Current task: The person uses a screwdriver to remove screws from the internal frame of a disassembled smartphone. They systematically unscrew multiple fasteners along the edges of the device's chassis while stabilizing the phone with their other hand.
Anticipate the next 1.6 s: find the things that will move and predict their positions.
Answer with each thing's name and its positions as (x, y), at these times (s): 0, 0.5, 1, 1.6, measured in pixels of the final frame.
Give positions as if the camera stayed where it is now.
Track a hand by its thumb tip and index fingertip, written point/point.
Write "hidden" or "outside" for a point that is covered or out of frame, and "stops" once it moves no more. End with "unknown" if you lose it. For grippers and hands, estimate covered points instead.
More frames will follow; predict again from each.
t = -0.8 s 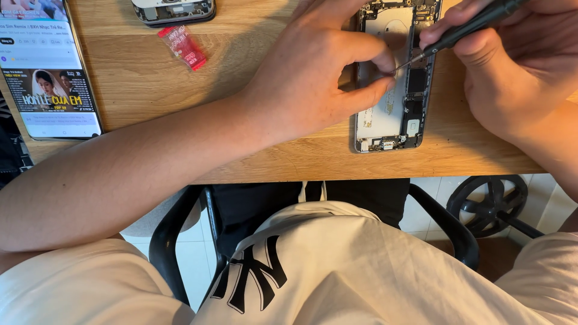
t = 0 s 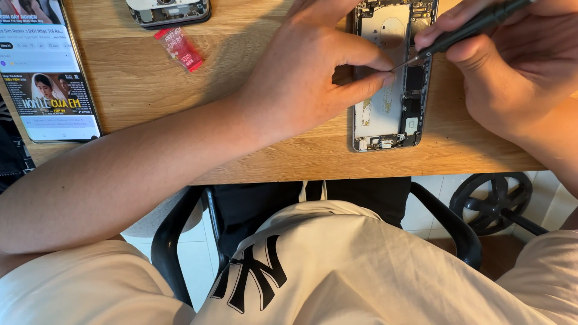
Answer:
black precision screwdriver: (467, 31) (486, 55) (444, 152) (438, 159)
left hand: (388, 78)/(389, 73) (372, 97)/(398, 54) (363, 86)/(394, 56) (356, 86)/(393, 59)
right hand: (458, 42)/(448, 29) (456, 68)/(444, 66) (481, 172)/(405, 148) (475, 187)/(404, 152)

